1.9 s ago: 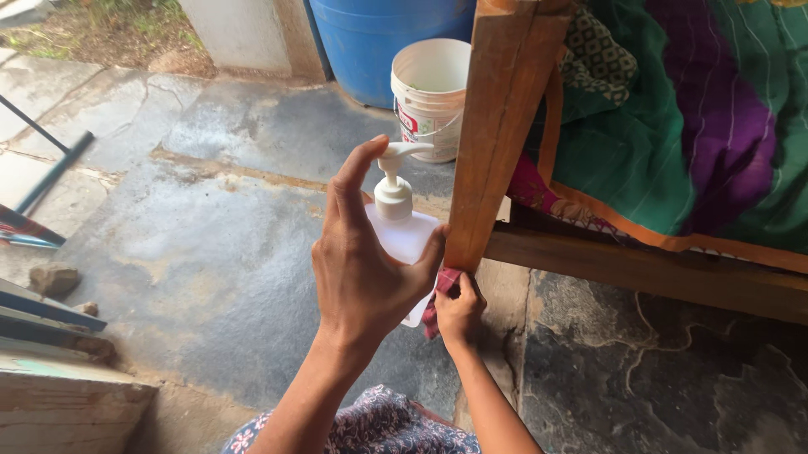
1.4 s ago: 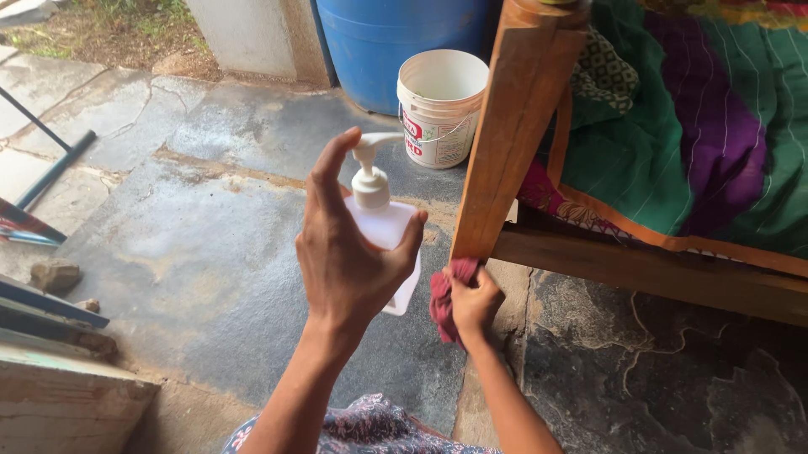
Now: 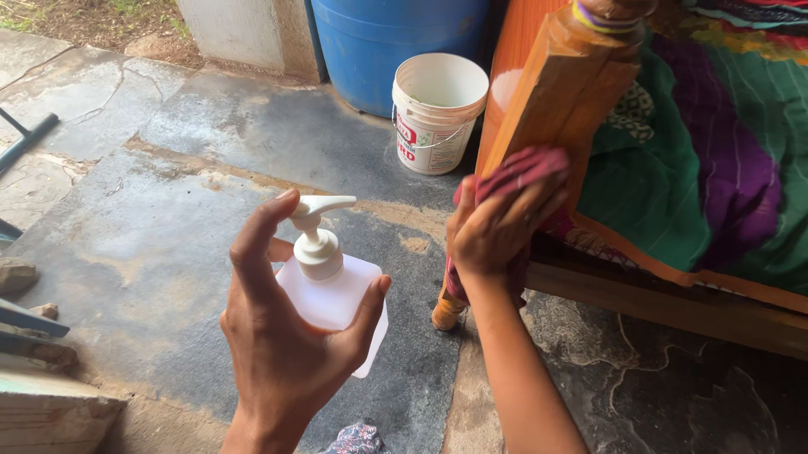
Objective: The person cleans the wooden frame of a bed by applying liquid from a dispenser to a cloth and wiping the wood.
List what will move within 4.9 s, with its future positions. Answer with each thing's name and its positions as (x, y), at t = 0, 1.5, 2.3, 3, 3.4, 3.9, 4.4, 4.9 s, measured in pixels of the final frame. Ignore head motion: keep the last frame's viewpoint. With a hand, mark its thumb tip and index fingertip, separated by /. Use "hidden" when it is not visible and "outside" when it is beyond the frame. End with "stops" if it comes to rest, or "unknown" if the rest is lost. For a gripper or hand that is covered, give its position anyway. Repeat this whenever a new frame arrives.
white pump dispenser bottle: (328, 293) (401, 266) (447, 291) (479, 293) (477, 285) (494, 294) (483, 286) (489, 287)
dark red striped cloth: (511, 202) (451, 318) (583, 249) (540, 273) (532, 276) (574, 430) (494, 296) (666, 371)
left hand: (383, 282)/(279, 196) (444, 253)/(373, 159) (487, 286)/(427, 189) (507, 291)/(464, 189) (509, 274)/(461, 170) (527, 283)/(485, 173) (514, 274)/(478, 174) (519, 283)/(487, 180)
right hand: (466, 182)/(532, 165) (453, 337)/(458, 306) (531, 165)/(619, 114) (481, 261)/(524, 225) (491, 287)/(505, 262) (615, 362)/(645, 336) (492, 304)/(500, 295) (699, 360)/(695, 350)

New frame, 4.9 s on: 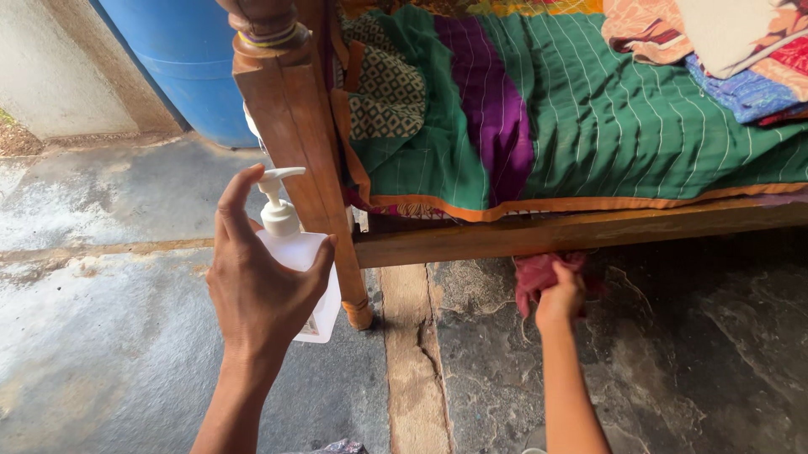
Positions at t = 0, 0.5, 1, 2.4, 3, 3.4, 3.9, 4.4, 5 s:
white pump dispenser bottle: (297, 255) (295, 254) (264, 259) (278, 268) (292, 260) (287, 262) (275, 262) (292, 251) (335, 248)
dark red striped cloth: (540, 277) (430, 305) (362, 314) (370, 305) (363, 335) (375, 308) (410, 323) (373, 328) (378, 342)
left hand: (329, 244)/(253, 171) (328, 247)/(251, 170) (300, 251)/(219, 177) (314, 260)/(236, 190) (324, 254)/(252, 180) (320, 258)/(245, 183) (310, 257)/(235, 184) (323, 246)/(250, 172) (361, 244)/(300, 167)
right hand: (557, 259)/(556, 253) (469, 263)/(464, 257) (362, 284)/(358, 284) (363, 302)/(369, 286) (363, 330)/(371, 290) (368, 289)/(373, 263) (360, 309)/(365, 312) (370, 317)/(374, 286) (380, 350)/(376, 313)

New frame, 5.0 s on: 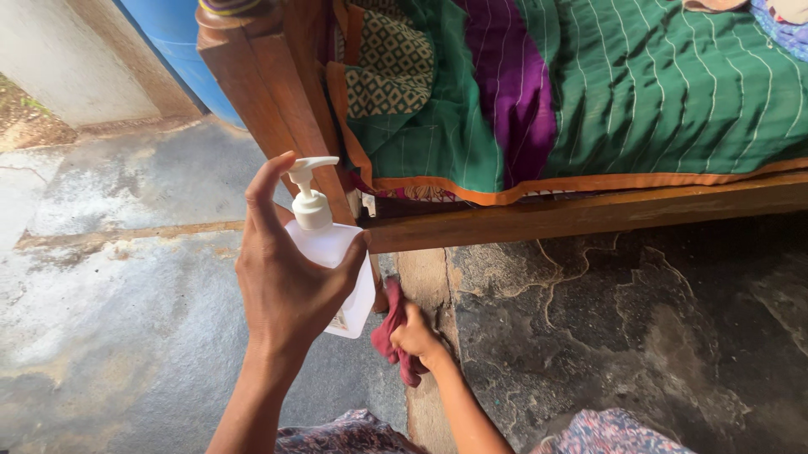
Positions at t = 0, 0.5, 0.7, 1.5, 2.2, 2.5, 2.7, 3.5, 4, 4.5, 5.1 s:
white pump dispenser bottle: (327, 247) (315, 234) (325, 233) (436, 224) (445, 218) (443, 212) (439, 215) (561, 258) (569, 273) (578, 270) (580, 273)
dark red striped cloth: (393, 333) (373, 293) (396, 293) (573, 272) (599, 280) (516, 282) (488, 285) (628, 318) outside outside outside
left hand: (357, 240)/(282, 158) (349, 220)/(268, 146) (360, 223)/(282, 146) (465, 222)/(420, 133) (475, 215)/(431, 125) (473, 211)/(427, 117) (470, 216)/(423, 117) (590, 257)/(597, 151) (590, 275)/(592, 198) (595, 263)/(594, 189) (596, 258)/(597, 189)
right hand: (395, 341)/(391, 303) (378, 280)/(369, 259) (415, 273)/(411, 249) (617, 250)/(608, 217) (619, 262)/(598, 238) (540, 264)/(546, 234) (509, 266)/(507, 249) (601, 274)/(610, 245) outside outside outside

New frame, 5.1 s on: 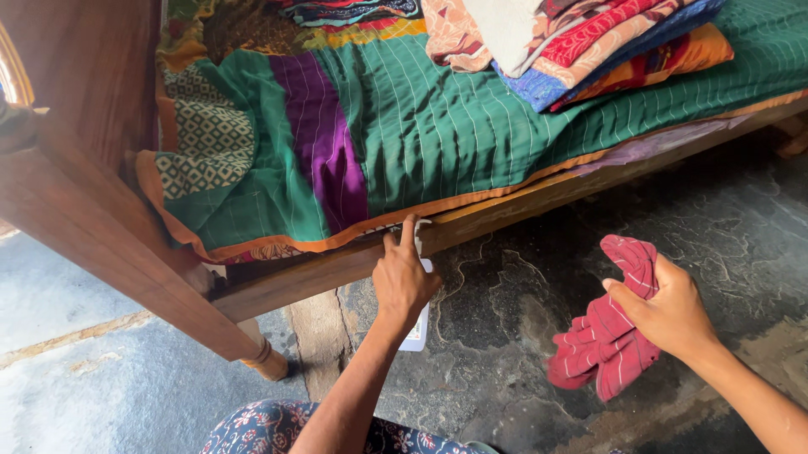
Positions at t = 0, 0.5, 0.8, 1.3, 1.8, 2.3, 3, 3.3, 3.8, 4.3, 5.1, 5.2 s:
white pump dispenser bottle: (419, 285) (437, 287) (439, 283) (428, 282) (338, 287) (308, 317) stops
dark red striped cloth: (611, 322) (611, 325) (614, 321) (584, 321) (431, 268) (432, 263) (426, 281) (498, 249) (373, 296) (405, 263) (426, 259) (429, 260)
left hand: (430, 269)/(415, 212) (444, 265)/(432, 205) (446, 260)/(442, 211) (435, 284)/(422, 223) (362, 279)/(339, 215) (332, 316)/(308, 255) (332, 317)/(312, 257) (334, 316)/(312, 258) (330, 318)/(307, 258) stops
right hand: (610, 284)/(618, 250) (611, 283)/(618, 247) (614, 282)/(623, 246) (572, 284)/(582, 260) (448, 264)/(455, 216) (400, 287)/(406, 239) (451, 253)/(446, 243) (462, 261)/(474, 207) (334, 338)/(341, 278) (363, 261)/(390, 230) (453, 221)/(490, 227) (458, 221)/(484, 228)

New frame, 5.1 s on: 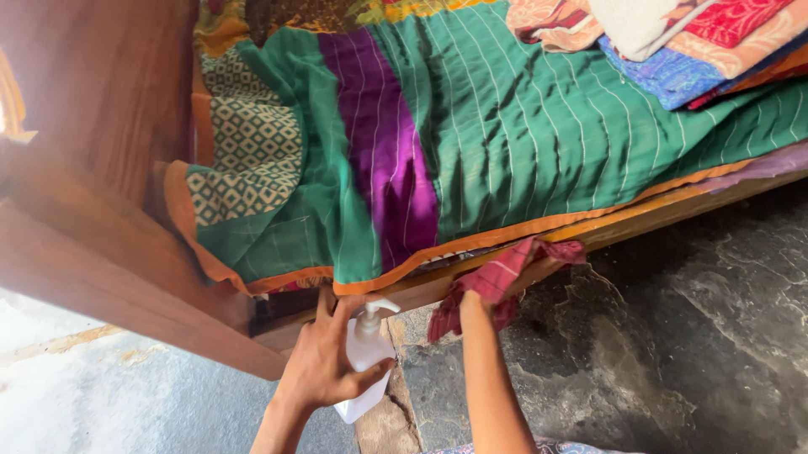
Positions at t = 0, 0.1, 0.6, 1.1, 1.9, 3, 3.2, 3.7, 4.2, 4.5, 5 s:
white pump dispenser bottle: (365, 357) (363, 359) (359, 372) (364, 368) (361, 374) (359, 370) (356, 370) (360, 375) (365, 371) stops
dark red striped cloth: (499, 280) (500, 279) (489, 287) (450, 302) (456, 300) (540, 271) (538, 273) (452, 306) (449, 309) (485, 287) (511, 285)
left hand: (388, 363)/(370, 293) (386, 363)/(366, 293) (386, 372)/(370, 296) (389, 371)/(368, 295) (384, 382)/(375, 300) (381, 383)/(377, 299) (379, 383)/(376, 298) (383, 383)/(377, 297) stops
right hand: (538, 239)/(581, 243) (541, 237)/(569, 241) (507, 237)/(511, 246) (458, 269)/(486, 277) (426, 259)/(453, 247) (557, 248)/(574, 222) (553, 244)/(572, 222) (408, 300)/(447, 281) (418, 288)/(429, 264) (472, 264)/(477, 248) (511, 255)/(512, 242)

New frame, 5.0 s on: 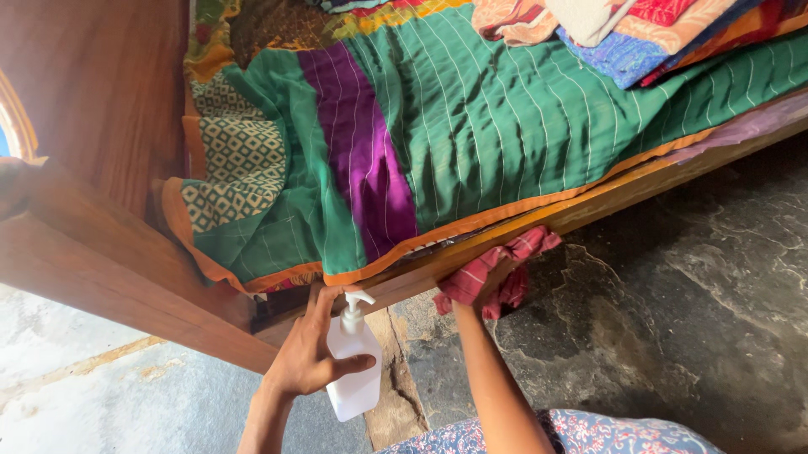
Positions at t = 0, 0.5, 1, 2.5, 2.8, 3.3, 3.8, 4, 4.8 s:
white pump dispenser bottle: (353, 353) (353, 355) (349, 356) (355, 351) (355, 351) (356, 353) (366, 335) (414, 320) (532, 375)
dark red striped cloth: (495, 271) (493, 274) (393, 315) (502, 272) (423, 309) (415, 317) (418, 322) (446, 329) (558, 360)
left hand: (372, 362)/(352, 287) (372, 361)/(354, 286) (368, 359)/(350, 285) (374, 353)/(353, 285) (374, 354)/(351, 284) (374, 355)/(352, 282) (386, 337)/(359, 276) (435, 334)/(408, 282) (577, 375)/(529, 311)
right hand: (492, 242)/(493, 230) (484, 251)/(489, 234) (363, 349)/(368, 308) (513, 246)/(519, 239) (460, 270)/(473, 267) (410, 289)/(426, 282) (446, 271)/(440, 258) (461, 275)/(442, 276) (553, 407)/(544, 347)

